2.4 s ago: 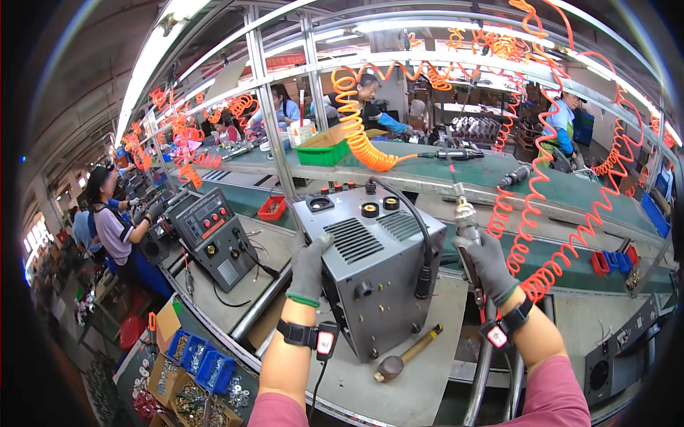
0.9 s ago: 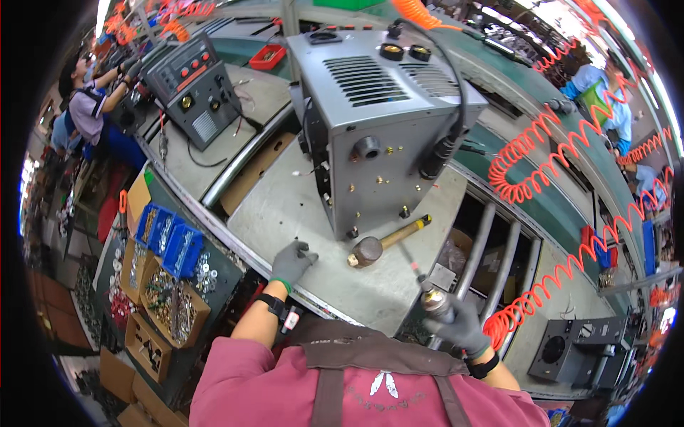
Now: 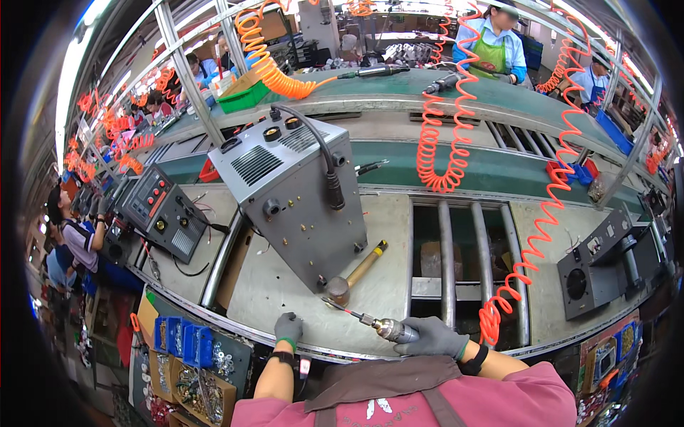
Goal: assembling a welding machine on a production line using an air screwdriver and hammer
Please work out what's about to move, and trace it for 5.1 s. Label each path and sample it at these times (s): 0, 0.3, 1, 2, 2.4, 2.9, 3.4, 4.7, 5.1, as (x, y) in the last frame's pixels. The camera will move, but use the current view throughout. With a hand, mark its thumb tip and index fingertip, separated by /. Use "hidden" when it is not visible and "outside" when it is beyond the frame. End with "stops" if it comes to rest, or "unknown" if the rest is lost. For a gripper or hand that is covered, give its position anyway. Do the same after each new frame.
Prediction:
air screwdriver: (398, 332) (397, 320) (409, 307) (399, 224) (402, 210) (386, 208) (383, 201) (393, 311) (386, 320)
left hand: (303, 317)/(297, 316) (321, 283)/(325, 281) (294, 263)/(308, 264) (248, 219)/(241, 206) (245, 195)/(250, 188) (254, 191)/(270, 184) (262, 190)/(279, 184) (293, 304)/(289, 304) (293, 285)/(306, 284)
right hand: (398, 349)/(400, 332) (399, 339)/(405, 323) (411, 330)/(415, 309) (396, 254)/(405, 239) (399, 236)/(411, 222) (389, 226)/(407, 231) (370, 228)/(390, 221) (394, 321)/(398, 314) (391, 338)/(393, 316)

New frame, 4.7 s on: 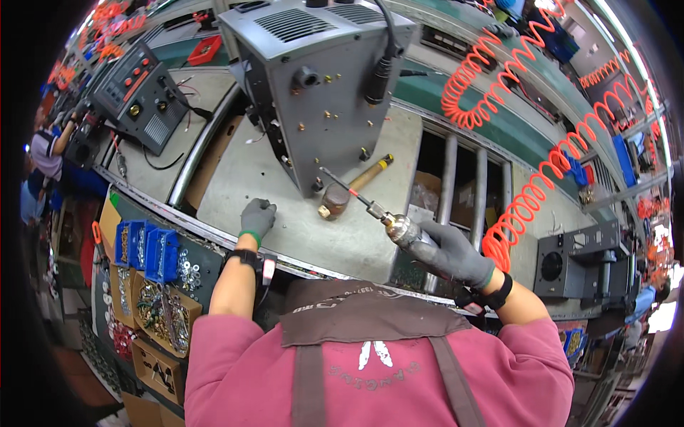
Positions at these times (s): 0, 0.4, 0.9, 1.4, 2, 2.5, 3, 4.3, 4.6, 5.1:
air screwdriver: (409, 235) (402, 244) (420, 240) (461, 177) (483, 115) (491, 106) (484, 99) (483, 144) (476, 157) (466, 155)
gray welding machine: (315, 85) (315, 85) (315, 85) (315, 85) (319, 68) (320, 70) (317, 69) (339, 69) (299, 92) (301, 85)
left hand: (275, 206)/(270, 205) (304, 183)/(315, 184) (315, 178)/(323, 181) (291, 113)/(279, 85) (275, 57)/(256, 43) (275, 61)/(254, 42) (273, 56)/(254, 41) outside (386, 36)/(370, 39) (413, 60)/(391, 62)
right hand: (411, 247)/(411, 240) (407, 266)/(407, 241) (424, 258)/(422, 238) (457, 188)/(455, 192) (482, 109)/(476, 130) (484, 105)/(485, 138) (470, 107)/(471, 125) (483, 148)/(474, 163) (480, 173)/(470, 169) (471, 166)/(464, 164)

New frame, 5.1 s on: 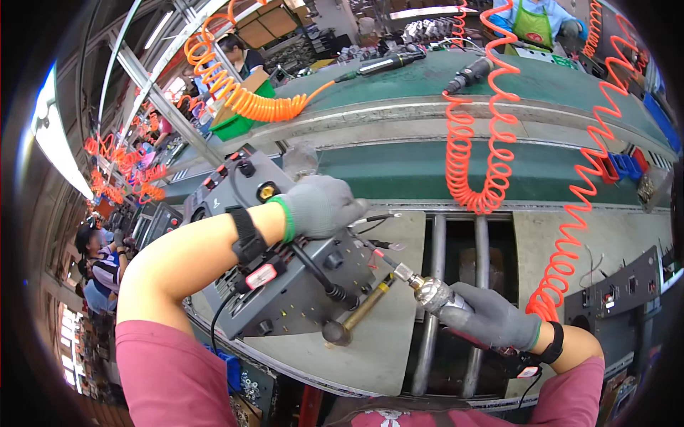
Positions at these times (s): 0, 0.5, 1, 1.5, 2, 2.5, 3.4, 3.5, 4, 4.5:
air screwdriver: (441, 300) (427, 309) (423, 309) (414, 317) (412, 325) (411, 327) (417, 319) (417, 317) (413, 319) (412, 328)
left hand: (360, 204)/(343, 213) (349, 203)/(332, 211) (345, 203)/(337, 204) (353, 199)/(342, 200) (355, 195)/(353, 192) (351, 199)/(353, 193) (363, 207)/(341, 202) (372, 232)/(334, 217) (362, 243)/(328, 220) (355, 208)/(345, 205)
right hand: (441, 319)/(445, 306) (426, 331)/(427, 310) (413, 337)/(430, 300) (401, 339)/(430, 305) (397, 347)/(429, 314) (392, 350)/(421, 317) (402, 341)/(427, 306) (403, 340)/(425, 307) (410, 333)/(413, 318) (413, 344)/(407, 345)

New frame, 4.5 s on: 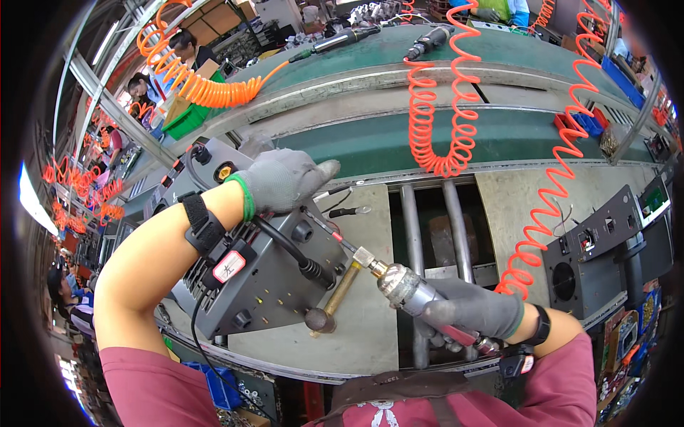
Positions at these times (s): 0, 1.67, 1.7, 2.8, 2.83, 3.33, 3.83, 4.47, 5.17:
air screwdriver: (411, 294) (460, 316) (449, 322) (392, 329) (393, 328) (385, 338) (376, 349) hidden hidden
gray welding machine: (248, 246) (258, 220) stops
left hand: (326, 181)/(313, 181) (201, 337)/(203, 320) (216, 336)/(217, 322) (329, 340)/(320, 333) (329, 340)/(321, 334) (288, 334)/(283, 327) (249, 291)/(247, 264) (233, 291)/(232, 268) (296, 312)/(291, 298)
right hand: (419, 309)/(409, 314) (450, 342)/(447, 314) (443, 344)/(440, 316) (397, 319)/(427, 309) (395, 318)/(427, 311) (412, 320)/(435, 321) (465, 269)/(473, 267) (366, 94)/(376, 77) (470, 321)/(470, 324)

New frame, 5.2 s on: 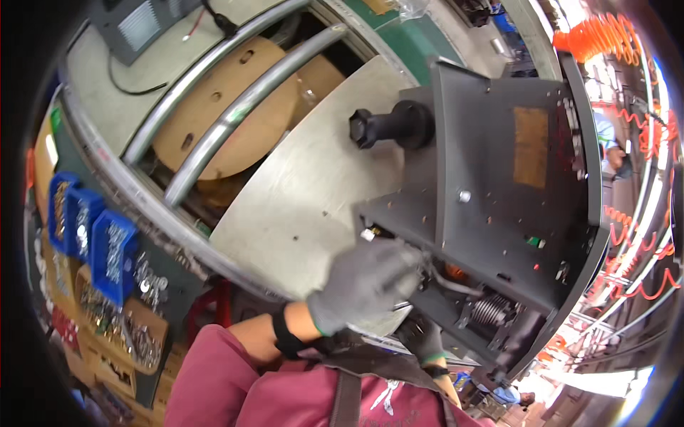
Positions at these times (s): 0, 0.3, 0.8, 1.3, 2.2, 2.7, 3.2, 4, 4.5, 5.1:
air screwdriver: hidden (387, 299) (395, 287) (435, 322) (557, 400) (578, 368) (617, 295) (635, 266) (629, 262) (624, 259)
gray welding machine: (497, 213) (497, 213) (497, 213) (497, 213) (497, 213) (497, 213) (494, 231) (500, 232) (510, 235) (515, 247)
small black screw: hidden (296, 242) hidden hidden (509, 364) (523, 350) (591, 260) (604, 272) hidden hidden
left hand: (408, 275)/(415, 257) (295, 250)/(288, 230) (309, 235)/(305, 229) (331, 280)/(343, 274) (519, 368)/(516, 344) (530, 348)/(521, 334) (514, 311)/(507, 282) (514, 292)/(512, 270) (523, 292)/(513, 267) (404, 220)/(386, 207)
right hand: (420, 309)/(414, 309) (381, 287)/(381, 293) (391, 276)/(384, 277) (453, 317)/(446, 314) (568, 409)/(575, 400) (590, 383)/(597, 370) (630, 299)/(636, 286) (645, 259)/(644, 240) (643, 255)/(641, 238) (639, 258)/(643, 242)

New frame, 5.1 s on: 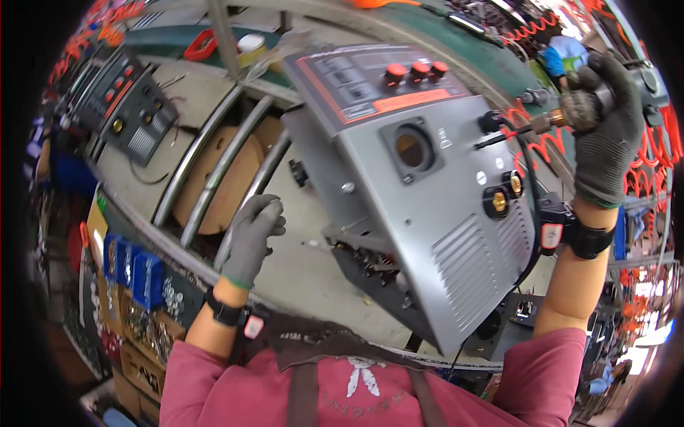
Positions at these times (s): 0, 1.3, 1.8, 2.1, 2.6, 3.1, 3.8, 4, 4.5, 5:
air screwdriver: (593, 105) (565, 426) (546, 405) (554, 390) (617, 346) (645, 261) (644, 121) outside hidden (452, 322)
gray welding machine: (411, 187) (411, 187) (411, 187) (411, 187) (407, 183) (404, 177) (397, 185) (431, 216) (421, 219) (486, 239)
small black screw: hidden hidden (359, 285) (373, 290) (466, 278) (451, 246) (473, 264) hidden hidden hidden
left hand: (279, 205)/(279, 203) (305, 256)/(300, 248) (352, 286)/(377, 272) (367, 274)/(380, 279) (366, 250)/(354, 219) (401, 253)/(381, 212) (393, 243)/(378, 205) (379, 237)/(357, 178) (393, 225)/(407, 218) (477, 215)/(473, 200)

